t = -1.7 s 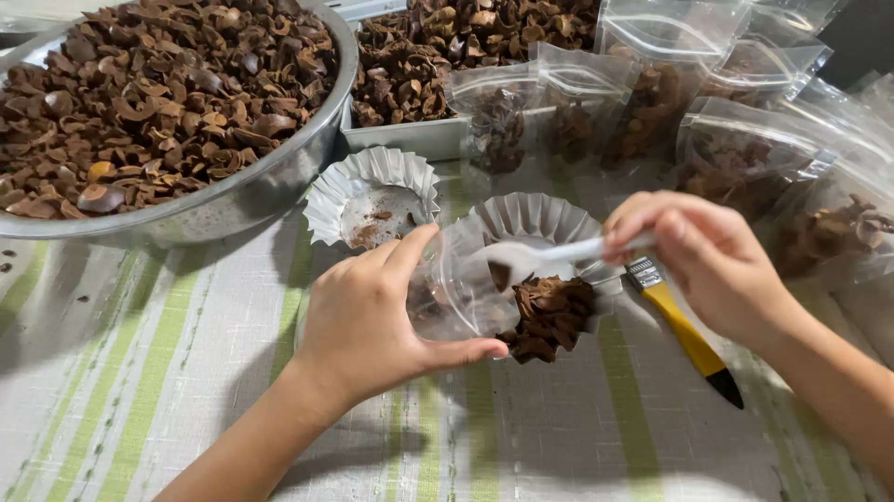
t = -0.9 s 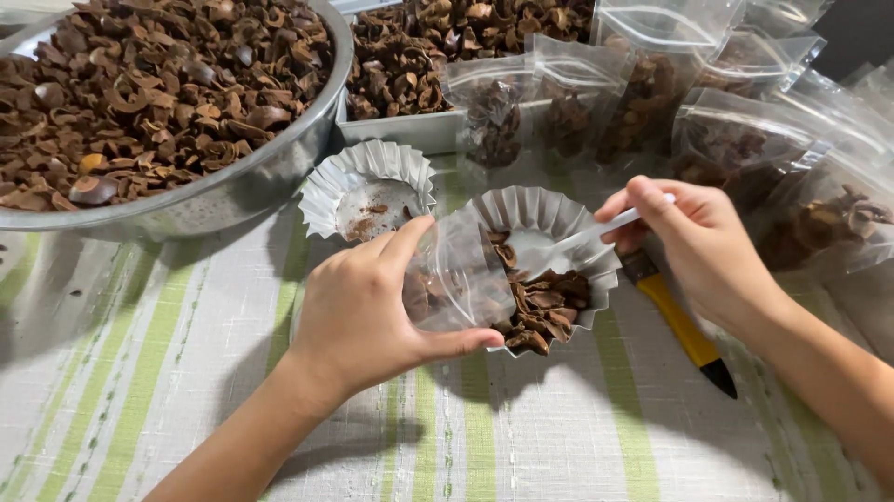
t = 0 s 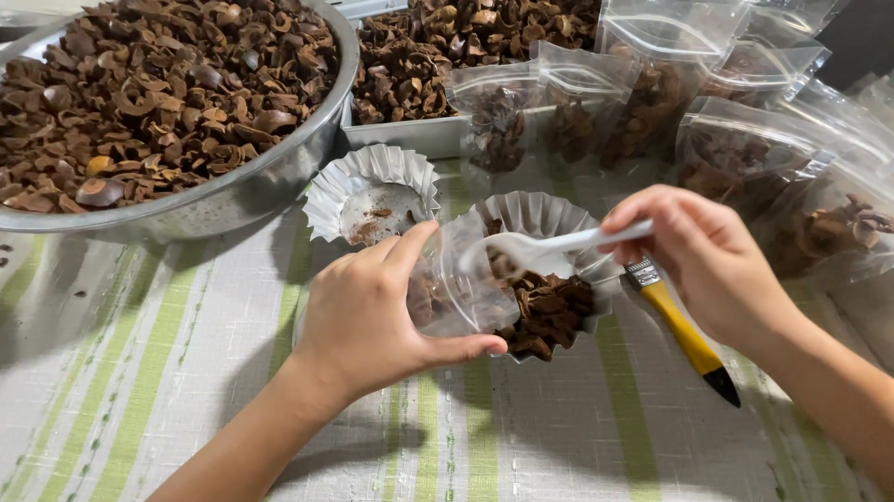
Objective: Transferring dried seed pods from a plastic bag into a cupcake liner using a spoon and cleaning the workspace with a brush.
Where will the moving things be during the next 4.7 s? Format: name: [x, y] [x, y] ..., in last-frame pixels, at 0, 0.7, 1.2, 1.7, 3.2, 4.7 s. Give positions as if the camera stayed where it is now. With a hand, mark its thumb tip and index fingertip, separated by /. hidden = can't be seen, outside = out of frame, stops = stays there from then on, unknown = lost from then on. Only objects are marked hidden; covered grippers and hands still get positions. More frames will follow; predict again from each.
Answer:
white plastic spoon: [566, 244] [590, 236] [585, 228] [578, 243] [608, 255] [618, 254]
clear zip plastic bag: [455, 283] [457, 282] [456, 283] [458, 282] [360, 250] [453, 302]
left hand: [499, 351]/[436, 223] [498, 350]/[437, 223] [500, 352]/[436, 225] [503, 352]/[437, 225] [418, 279]/[395, 241] [488, 378]/[468, 249]
right hand: [659, 211]/[616, 228] [653, 179]/[617, 219] [690, 165]/[643, 203] [638, 204]/[604, 232] [739, 196]/[671, 237] [699, 218]/[654, 260]

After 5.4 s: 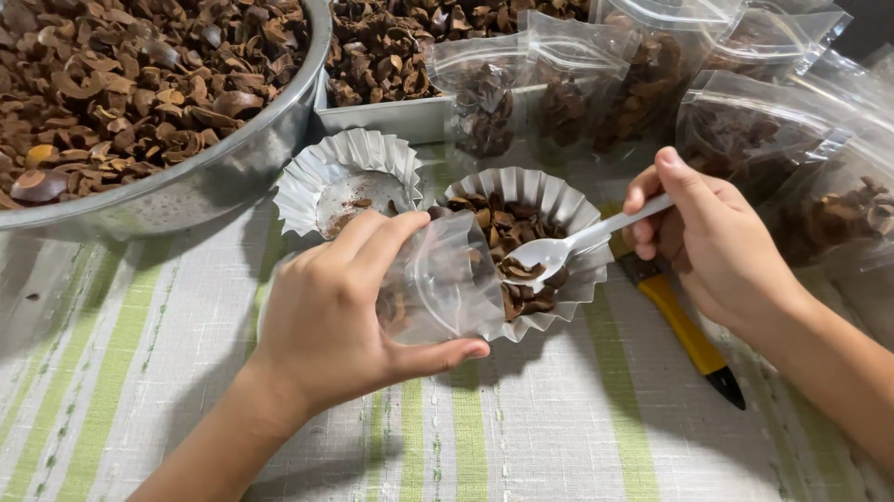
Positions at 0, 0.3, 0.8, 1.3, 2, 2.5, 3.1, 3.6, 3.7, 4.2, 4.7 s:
white plastic spoon: [592, 231] [583, 227] [619, 237] [594, 225] [575, 230] [586, 240] [590, 223] [612, 197] [625, 188] [599, 212] [583, 220]
right hand: [664, 148]/[633, 212] [721, 155]/[647, 216] [741, 197]/[660, 244] [662, 148]/[625, 207] [701, 209]/[634, 232] [645, 183]/[604, 234] [681, 139]/[647, 198] [779, 181]/[690, 205] [765, 183]/[681, 193] [669, 152]/[631, 199] [661, 158]/[620, 204]

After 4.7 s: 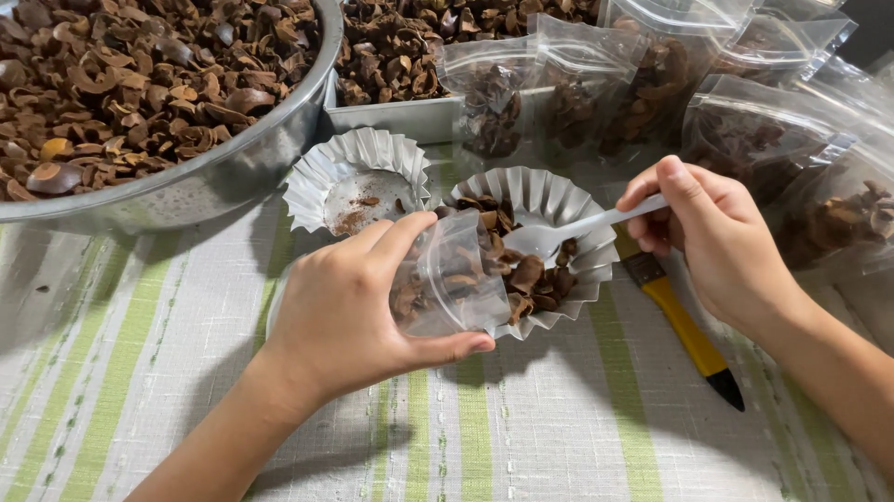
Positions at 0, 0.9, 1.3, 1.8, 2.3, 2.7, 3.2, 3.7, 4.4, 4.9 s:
white plastic spoon: [590, 223] [558, 248] [620, 215] [599, 243] [607, 221] [566, 234] [612, 194] [587, 230] [587, 232] [575, 230]
right hand: [668, 163]/[626, 207] [692, 232]/[629, 258] [700, 208]/[653, 231] [671, 166]/[630, 223] [701, 136]/[666, 196] [705, 216]/[645, 236] [712, 149]/[663, 187] [675, 165]/[638, 211] [662, 170]/[630, 210] [694, 202]/[641, 225]

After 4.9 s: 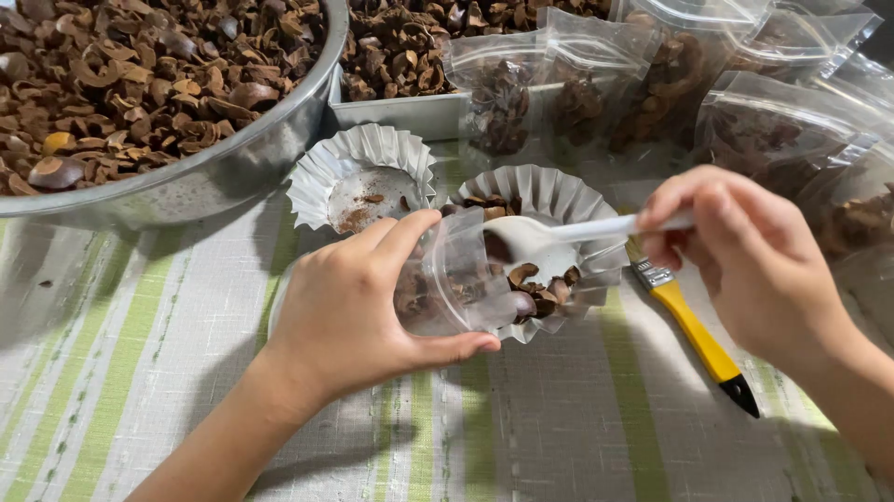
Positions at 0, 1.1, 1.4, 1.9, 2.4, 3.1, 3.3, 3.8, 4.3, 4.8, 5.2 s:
white plastic spoon: [584, 230] [599, 214] [591, 227] [616, 191] [611, 185] [627, 191] [606, 196] [595, 213] [648, 205] [641, 212] [627, 223]
clear zip plastic bag: [451, 279] [449, 277] [449, 277] [423, 260] [327, 261] [435, 293] [437, 298] [440, 281] stops
left hand: [494, 349]/[437, 214] [492, 347]/[436, 214] [493, 346]/[437, 216] [470, 329]/[423, 202] [329, 238]/[323, 231] [468, 360]/[448, 200] [466, 372]/[453, 206] [480, 345]/[441, 195] stops
right hand: [708, 202]/[652, 225] [692, 148]/[652, 193] [713, 164]/[658, 207] [783, 200]/[702, 210] [701, 187]/[662, 179] [688, 167]/[662, 169] [661, 169]/[633, 181] [659, 167]/[633, 189] [756, 209]/[714, 194] [705, 150]/[677, 183] [690, 158]/[662, 194]

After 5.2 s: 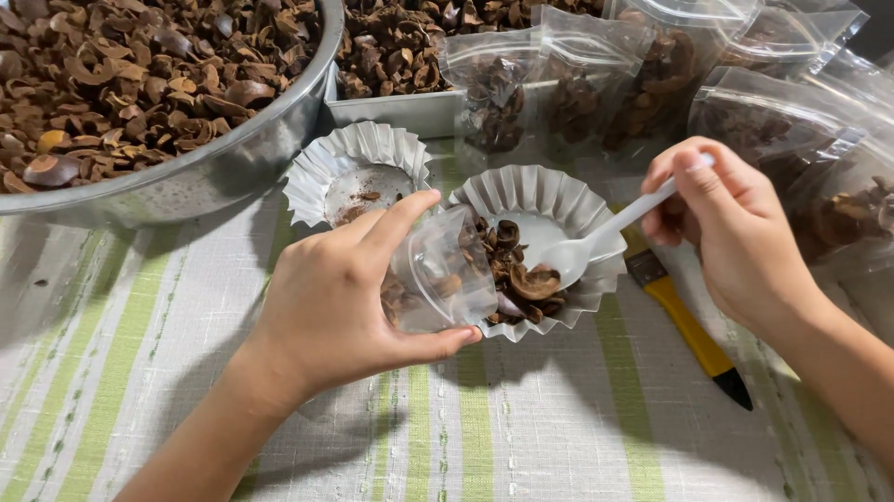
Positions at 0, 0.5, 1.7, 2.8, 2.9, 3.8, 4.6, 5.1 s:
white plastic spoon: [620, 220] [595, 230] [577, 210] [659, 194] [660, 196] [596, 216] [577, 229] [575, 229]
clear zip plastic bag: [436, 273] [436, 275] [434, 275] [436, 276] [437, 277] [435, 275] [316, 244] [282, 230]
left hand: [474, 338]/[436, 196] [477, 339]/[436, 198] [476, 341]/[435, 196] [477, 341]/[436, 195] [479, 341]/[435, 195] [476, 340]/[435, 195] [362, 298]/[354, 142] [276, 245]/[310, 132]
right hand: [681, 156]/[655, 192] [661, 162]/[634, 192] [650, 170]/[611, 187] [764, 181]/[712, 183] [748, 178]/[699, 188] [680, 157]/[643, 185] [616, 209]/[587, 219] [614, 208]/[582, 220]

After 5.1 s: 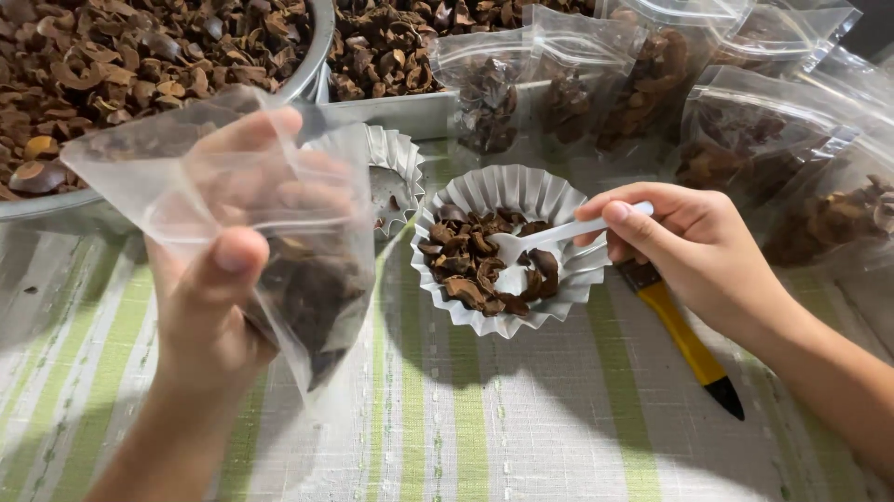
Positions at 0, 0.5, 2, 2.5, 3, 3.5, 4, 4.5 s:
white plastic spoon: [570, 230] [582, 212] [579, 220] [618, 203] [627, 205] [597, 216] [631, 211] [583, 237]
clear zip plastic bag: [265, 237] [408, 273] [421, 279] stops
left hand: [258, 253]/[295, 136] [444, 344]/[420, 212] [458, 336]/[426, 205] stops
right hand: [609, 208]/[577, 221] [651, 173]/[617, 195] [662, 157]/[629, 190] [742, 169]/[685, 186] [704, 150]/[659, 186] [675, 146]/[641, 185] [718, 169]/[667, 192] [642, 174]/[615, 207]

